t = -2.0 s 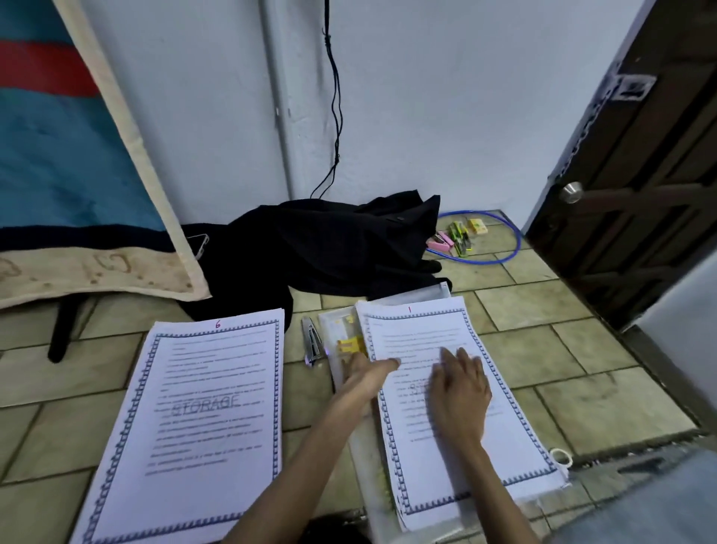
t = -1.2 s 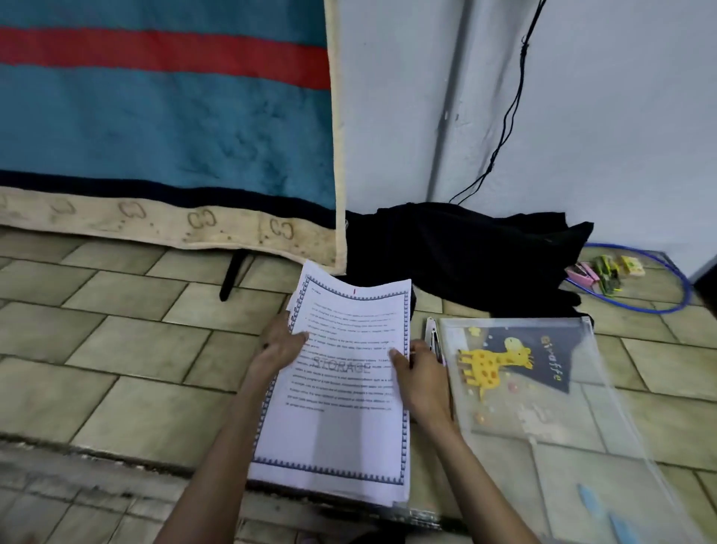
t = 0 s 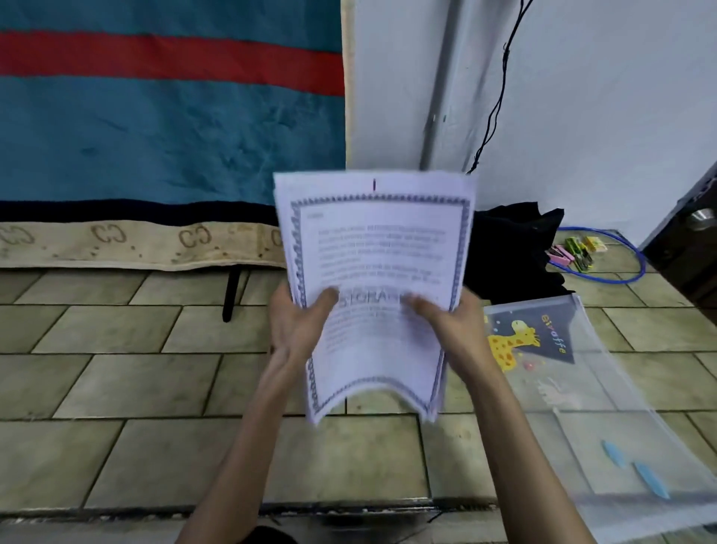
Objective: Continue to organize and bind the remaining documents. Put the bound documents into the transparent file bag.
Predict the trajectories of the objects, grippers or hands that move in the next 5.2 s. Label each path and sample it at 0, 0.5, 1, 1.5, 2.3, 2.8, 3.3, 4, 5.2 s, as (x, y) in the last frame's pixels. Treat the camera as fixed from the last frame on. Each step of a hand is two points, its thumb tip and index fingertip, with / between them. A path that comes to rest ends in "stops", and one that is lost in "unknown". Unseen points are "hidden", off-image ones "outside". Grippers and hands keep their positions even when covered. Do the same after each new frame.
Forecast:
printed paper stack marked 1: (373, 289) (386, 272) (367, 362) (381, 379) (383, 377) (383, 377) (383, 377) (383, 377) (413, 354)
transparent giraffe zip file bag: (571, 409) (571, 409) (571, 409) (571, 409) (627, 396) (334, 377) (299, 377) (306, 371) (291, 370)
small metal stapler: (451, 334) (451, 334) (451, 334) (451, 334) (451, 334) (451, 334) (451, 334) (447, 321) (494, 337)
left hand: (334, 288)/(327, 274) (349, 321)/(339, 310) (352, 375)/(347, 359) (377, 351)/(337, 331) (508, 351)/(507, 341) (245, 327)/(229, 315) (376, 360)/(356, 341) (348, 354)/(345, 350) (342, 351)/(341, 342)
right hand: (407, 297)/(411, 279) (403, 330)/(414, 314) (425, 359)/(427, 329) (474, 350)/(470, 334) (638, 352)/(641, 349) (386, 350)/(388, 344) (386, 329)/(372, 346) (447, 334)/(437, 315) (457, 358)/(448, 349)

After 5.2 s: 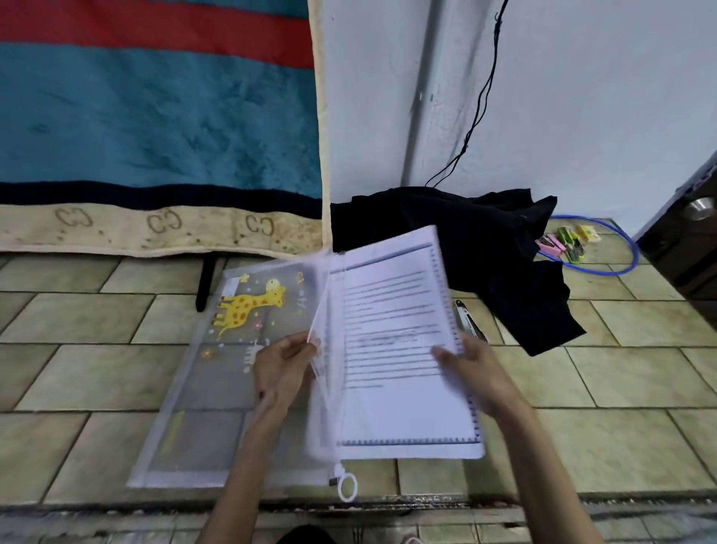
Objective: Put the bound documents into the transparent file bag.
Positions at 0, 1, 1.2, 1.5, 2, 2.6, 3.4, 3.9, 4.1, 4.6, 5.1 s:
printed paper stack marked 1: (387, 350) (398, 372) (396, 375) (397, 369) (396, 365) (392, 360) (346, 376) (369, 303) (356, 296) (362, 298) (365, 305)
transparent giraffe zip file bag: (247, 370) (267, 385) (261, 388) (263, 379) (263, 373) (267, 363) (344, 383) (369, 302) (356, 292) (362, 295) (372, 305)
left hand: (316, 344)/(316, 335) (351, 344)/(340, 329) (339, 348)/(335, 339) (336, 345)/(332, 331) (334, 347)/(332, 329) (333, 340)/(333, 328) (256, 336)/(256, 368) (268, 255)/(261, 244) (253, 288)/(252, 284) (264, 292)/(261, 287) (547, 220)/(522, 185)
right hand: (434, 353)/(425, 344) (432, 384)/(430, 364) (430, 387)/(428, 367) (427, 384)/(428, 363) (429, 381)/(428, 359) (426, 377)/(418, 362) (389, 362)/(378, 368) (398, 263)/(427, 250) (378, 263)/(374, 252) (514, 241)/(509, 230) (510, 240)/(510, 228)

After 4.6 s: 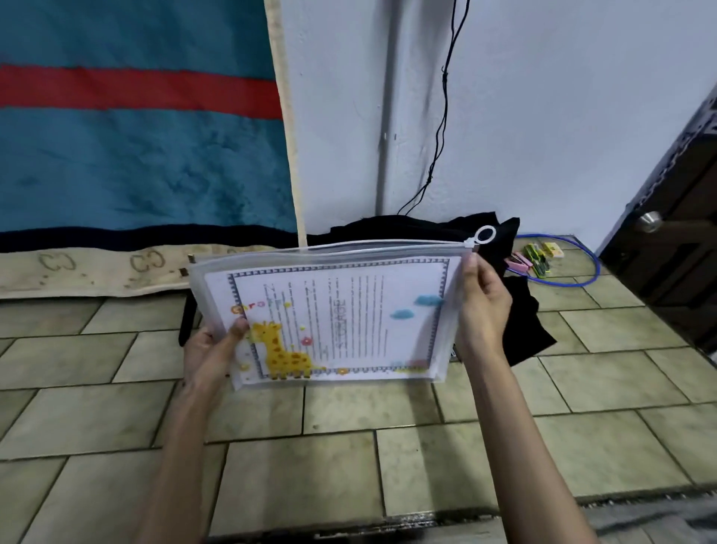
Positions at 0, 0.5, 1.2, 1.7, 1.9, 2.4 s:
printed paper stack marked 1: (336, 320) (336, 324) (374, 319) (373, 321) (366, 336) (344, 403)
transparent giraffe zip file bag: (334, 316) (337, 320) (374, 315) (373, 318) (366, 333) (344, 403)
left hand: (245, 321)/(242, 317) (489, 238)/(468, 209) (287, 231)/(280, 231) (241, 280)/(242, 270) (253, 318)/(260, 332) (257, 391)/(242, 376)
right hand: (471, 258)/(467, 250) (468, 258)/(466, 247) (505, 260)/(507, 254) (484, 284)/(474, 283) (464, 311)/(474, 299) (413, 380)/(422, 361)

